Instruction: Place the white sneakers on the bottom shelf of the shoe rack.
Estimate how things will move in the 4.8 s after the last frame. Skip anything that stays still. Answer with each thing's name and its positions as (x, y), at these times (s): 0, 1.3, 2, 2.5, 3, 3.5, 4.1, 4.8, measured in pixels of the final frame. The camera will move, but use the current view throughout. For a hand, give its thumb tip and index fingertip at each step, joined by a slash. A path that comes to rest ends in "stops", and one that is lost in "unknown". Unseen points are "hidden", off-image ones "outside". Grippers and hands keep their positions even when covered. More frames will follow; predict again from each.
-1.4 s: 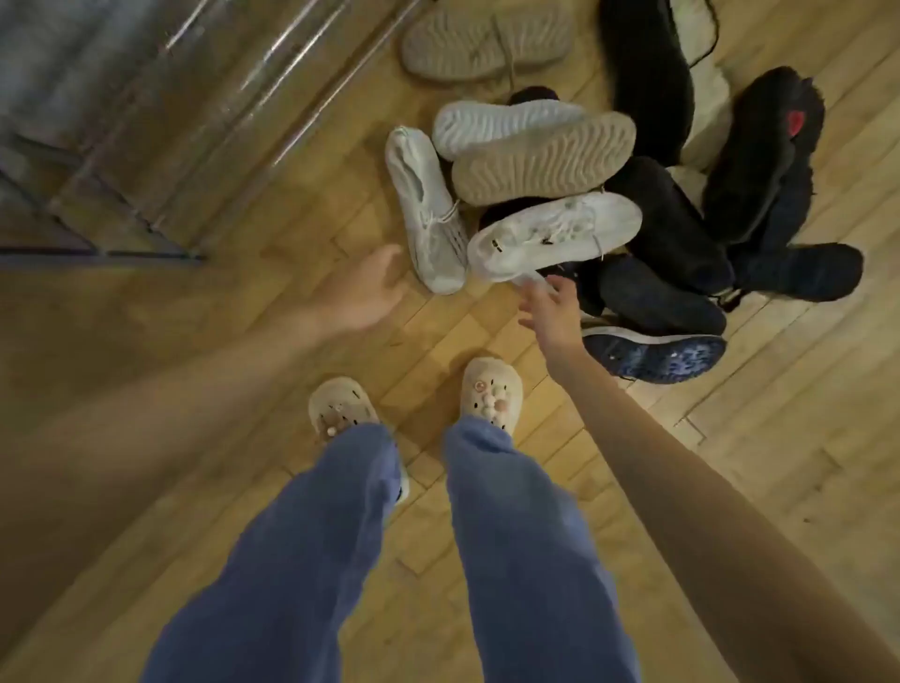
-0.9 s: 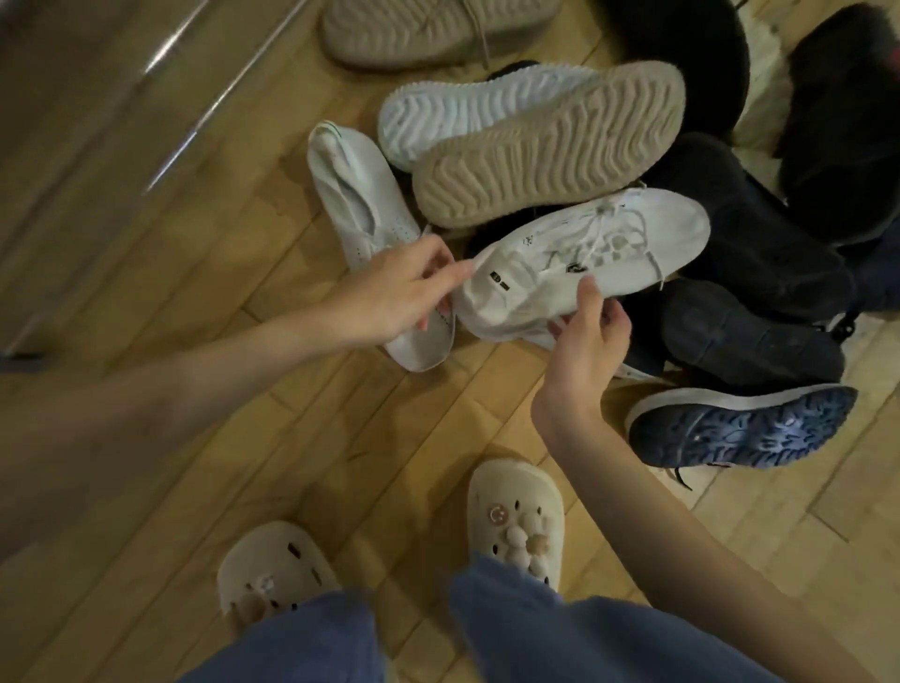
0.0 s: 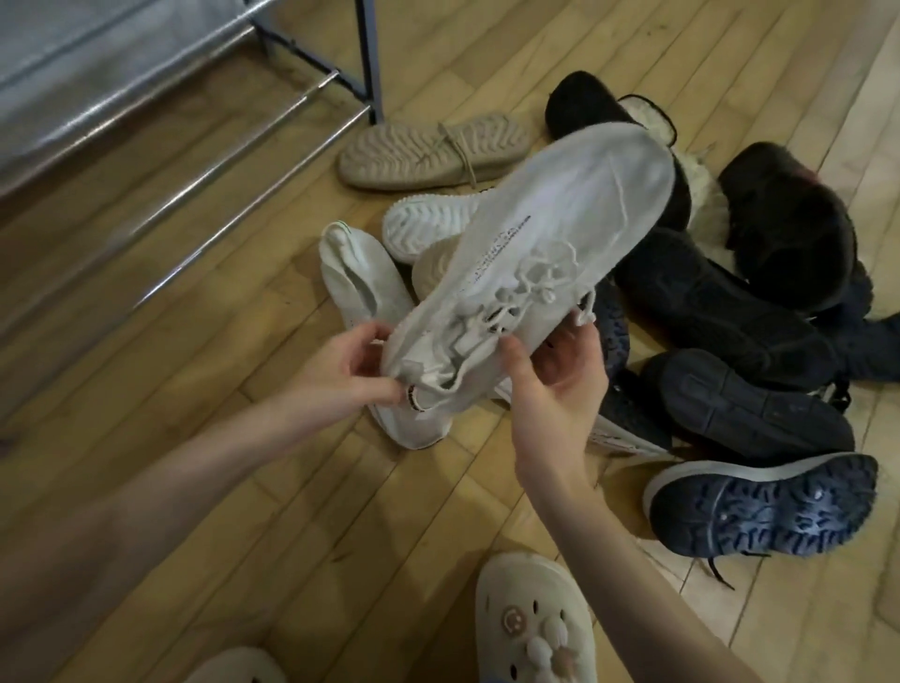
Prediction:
white sneaker with black heel label: (527, 268) (300, 308) (294, 318) (291, 324) (251, 309) (244, 321) (251, 309) (196, 303)
white sneaker with black heel label: (429, 223) (429, 223) (429, 223) (429, 223) (429, 223) (429, 223) (476, 222) (442, 90)
white knit sneaker with green heel stripes: (619, 437) (619, 437) (619, 437) (543, 411) (437, 392) (479, 382) (476, 444) (476, 444)
beige sneaker: (436, 265) (565, 334) (550, 192) (495, 198) stops
left hand: (411, 398)/(418, 345) (276, 406)/(304, 372) (268, 414)/(297, 370) (269, 423)/(294, 380) (244, 411)/(266, 368) (239, 416)/(262, 376) (243, 412)/(269, 368) (204, 409)/(224, 365)
right hand: (507, 333)/(535, 299) (515, 391)/(513, 352) (527, 206)/(507, 191) (477, 387)/(454, 313) (456, 263)/(444, 196) (574, 274)/(539, 210) (428, 246)/(411, 192) (412, 138)/outside

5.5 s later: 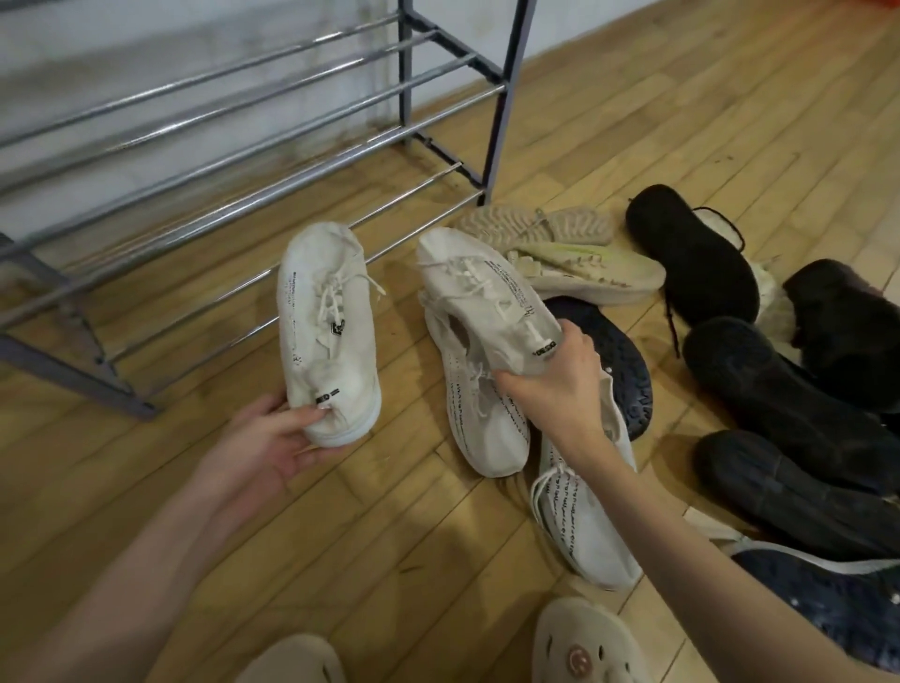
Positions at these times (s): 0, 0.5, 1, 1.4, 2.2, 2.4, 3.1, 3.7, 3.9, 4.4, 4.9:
white sneaker with black heel label: (328, 334) (184, 324) (140, 304) (138, 308) (141, 315) stops
white sneaker with black heel label: (489, 300) (342, 254) (223, 231) (210, 251) (222, 260) stops
white knit sneaker with green heel stripes: (478, 394) (478, 394) (478, 394) (478, 394) (478, 394) (478, 394) (471, 384) (399, 405) (400, 408) (362, 293) (343, 253)
white knit sneaker with green heel stripes: (584, 500) (584, 500) (584, 500) (584, 500) (584, 500) (584, 500) (587, 463) (523, 394) (497, 279) (460, 169) (418, 153)
left hand: (328, 415)/(335, 393) (212, 382)/(205, 362) (178, 344)/(160, 329) (163, 350)/(148, 339) (383, 373)/(361, 359) (427, 350)/(401, 314) (425, 310)/(420, 309) (387, 383)/(379, 393) (346, 373)/(335, 383) (312, 348)/(321, 344) (319, 315)/(329, 313)
right hand: (493, 365)/(552, 314) (335, 293)/(389, 282) (215, 272)/(273, 249) (215, 308)/(269, 277) (526, 369)/(541, 334) (566, 387)/(579, 352) (527, 361)/(568, 359) (555, 247)/(570, 275) (604, 219)/(610, 255) (509, 209)/(509, 201) (467, 172)/(460, 176)

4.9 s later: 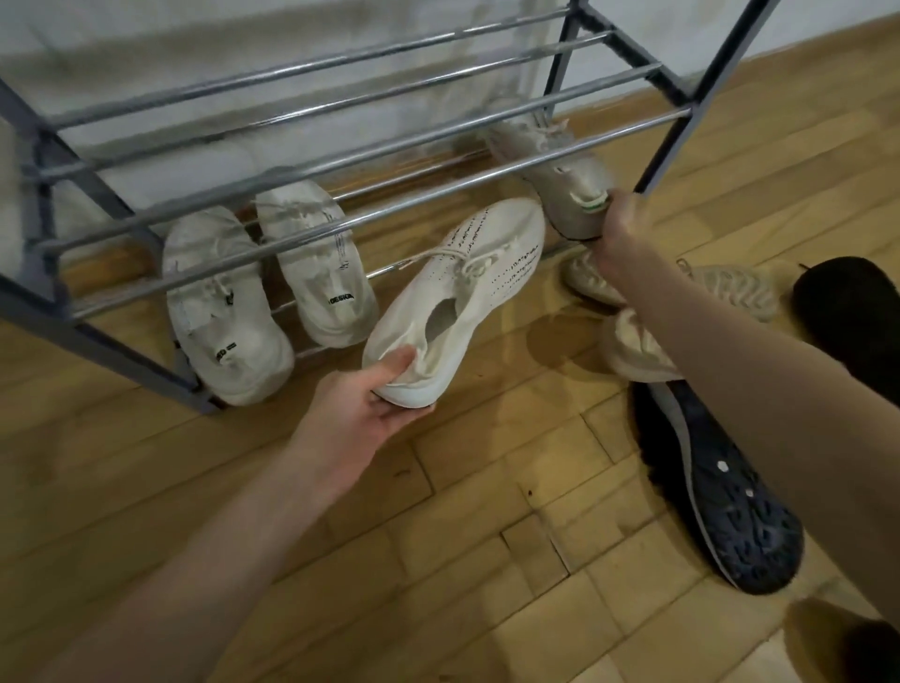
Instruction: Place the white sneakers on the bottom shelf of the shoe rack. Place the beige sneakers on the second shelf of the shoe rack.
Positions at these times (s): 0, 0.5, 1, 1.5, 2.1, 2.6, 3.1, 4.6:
white knit sneaker with green heel stripes: (457, 299) (469, 264) (469, 223) (474, 237) stops
beige sneaker: (647, 345) (647, 345) (647, 345) (702, 351) (635, 361) (501, 328) (493, 346) (446, 128)
beige sneaker: (689, 287) (689, 287) (689, 287) (689, 287) (689, 287) (683, 291) (674, 292) (648, 102)
left hand: (410, 362)/(419, 355) (447, 318)/(444, 319) (445, 254)/(439, 274) (515, 374)/(525, 380) (600, 378)/(560, 366) (474, 379)/(475, 366) (464, 399)/(458, 385) (437, 181)/(441, 187)
right hand: (604, 201)/(591, 203) (624, 213)/(630, 209) (669, 297)/(685, 259) (720, 394)/(730, 302) (686, 411)/(663, 311) (660, 326)/(685, 250) (623, 319)/(614, 250) (760, 147)/(736, 146)

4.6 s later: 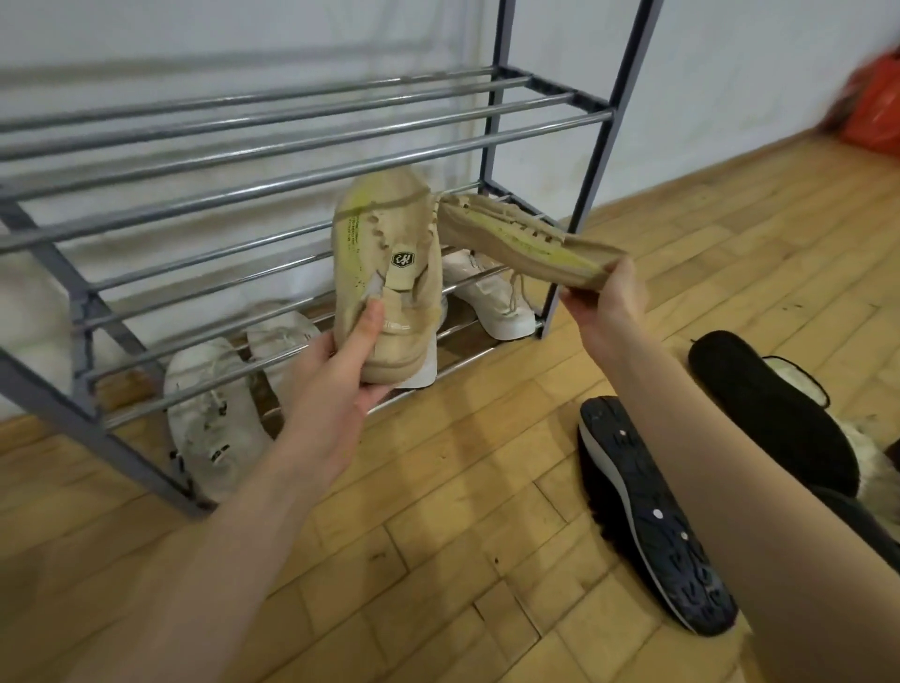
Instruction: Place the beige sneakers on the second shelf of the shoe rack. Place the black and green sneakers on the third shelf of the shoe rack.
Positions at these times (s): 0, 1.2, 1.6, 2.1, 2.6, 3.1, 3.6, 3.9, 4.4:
beige sneaker: (388, 275) (441, 229) stops
beige sneaker: (532, 242) (508, 211) stops
black and green sneaker: (655, 514) (655, 514) (655, 514) (645, 480) (694, 567) (712, 650) (680, 583) (681, 585) (588, 498)
black and green sneaker: outside outside outside outside outside outside outside outside (802, 640)
left hand: (383, 308)/(389, 309) (468, 234)/(454, 254) (489, 360)/(488, 339) (567, 432)/(577, 432) (605, 469)/(562, 443) (631, 507)/(626, 517) (592, 530)/(574, 529) (591, 537)/(576, 534) (537, 499)/(522, 502)
right hand: (603, 266)/(589, 266) (558, 325)/(548, 325) (622, 414)/(623, 398) (621, 536)/(686, 490) (756, 587)/(711, 602) (841, 681)/(739, 670) outside outside outside/(828, 669)

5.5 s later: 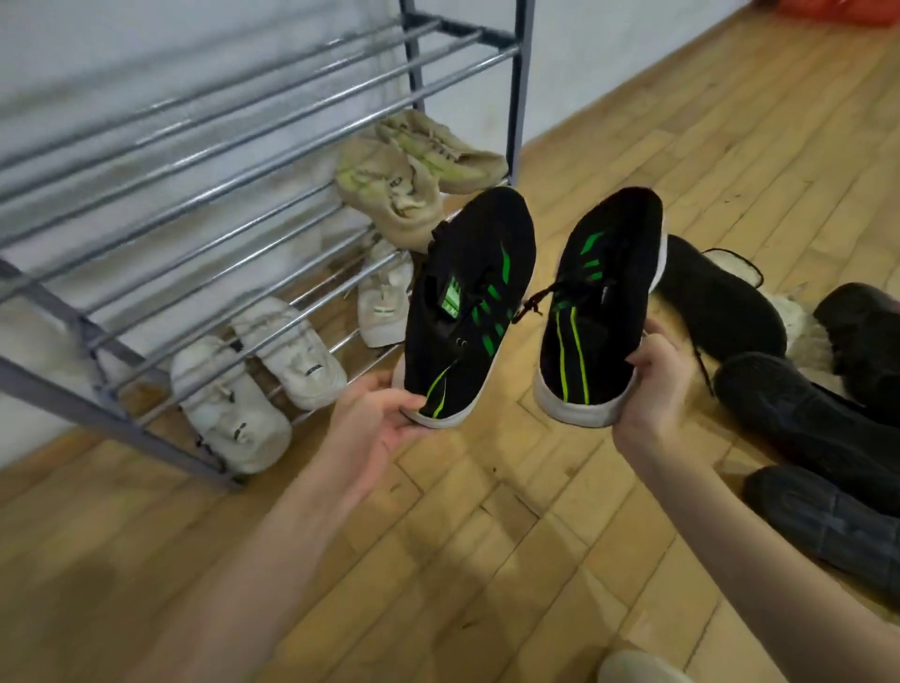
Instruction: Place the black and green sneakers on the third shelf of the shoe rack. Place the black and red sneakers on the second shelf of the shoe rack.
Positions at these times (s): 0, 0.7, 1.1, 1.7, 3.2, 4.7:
black and green sneaker: (468, 306) (45, 103) outside outside hidden hidden
black and green sneaker: (602, 307) (301, 103) (51, 102) (83, 120) hidden hidden
black and red sneaker: (809, 420) hidden hidden hidden (827, 435) (649, 411)
black and red sneaker: (861, 345) (861, 345) (861, 345) (861, 345) (861, 345) (835, 345)
left hand: (426, 406)/(425, 386) (128, 256)/(132, 236) outside outside (620, 422)/(622, 424) (592, 410)/(608, 422)
right hand: (621, 347)/(606, 315) (383, 168)/(378, 171) (135, 99)/(165, 96) (164, 98)/(177, 109) (799, 444)/(817, 390) (809, 400)/(808, 366)

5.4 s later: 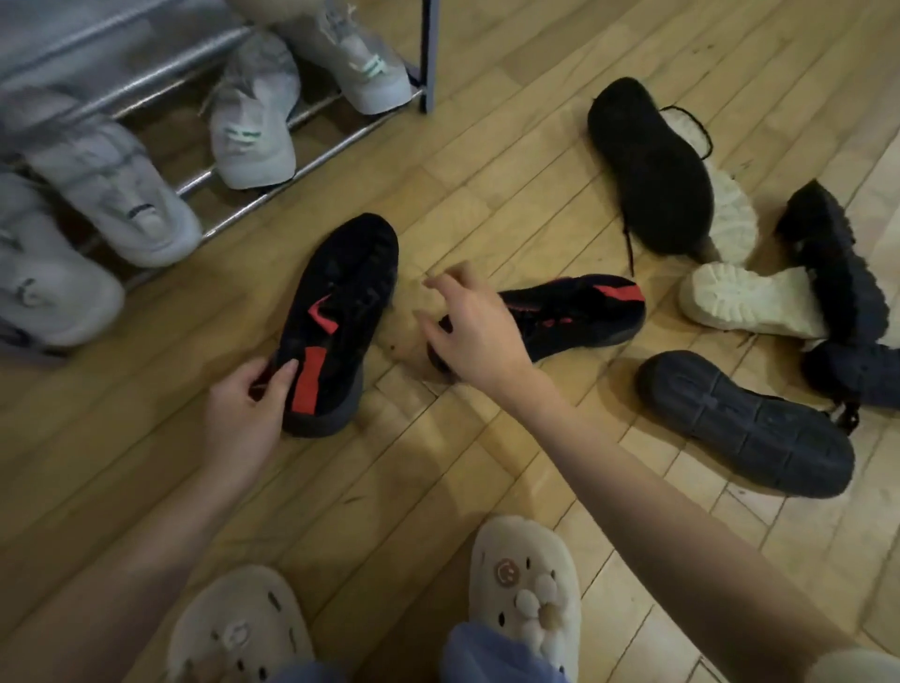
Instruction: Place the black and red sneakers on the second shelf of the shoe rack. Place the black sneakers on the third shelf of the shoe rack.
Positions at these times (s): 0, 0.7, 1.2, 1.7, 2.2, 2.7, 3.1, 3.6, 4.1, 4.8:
black and red sneaker: (335, 324) (339, 317) (189, 260) outside outside outside outside hidden hidden hidden
black and red sneaker: (541, 320) (531, 315) (375, 242) (136, 154) outside outside outside hidden hidden hidden
black sneaker with grey lettering: (745, 423) (745, 423) (745, 423) (745, 423) (745, 423) (745, 423) (745, 423) (741, 422) (687, 238) (525, 321)
left hand: (292, 358)/(303, 369) (324, 370)/(337, 373) (210, 365)/(219, 340) outside outside outside (255, 285)/(261, 283) (501, 313)/(504, 309) (464, 309)/(475, 304) (491, 330)/(486, 323)
right hand: (425, 310)/(428, 276) (523, 348)/(565, 299) (360, 283)/(423, 237) (123, 210)/(189, 154) outside outside/(11, 8) (454, 290)/(455, 261) (648, 420)/(688, 338) (642, 258)/(761, 196) (597, 309)/(611, 303)

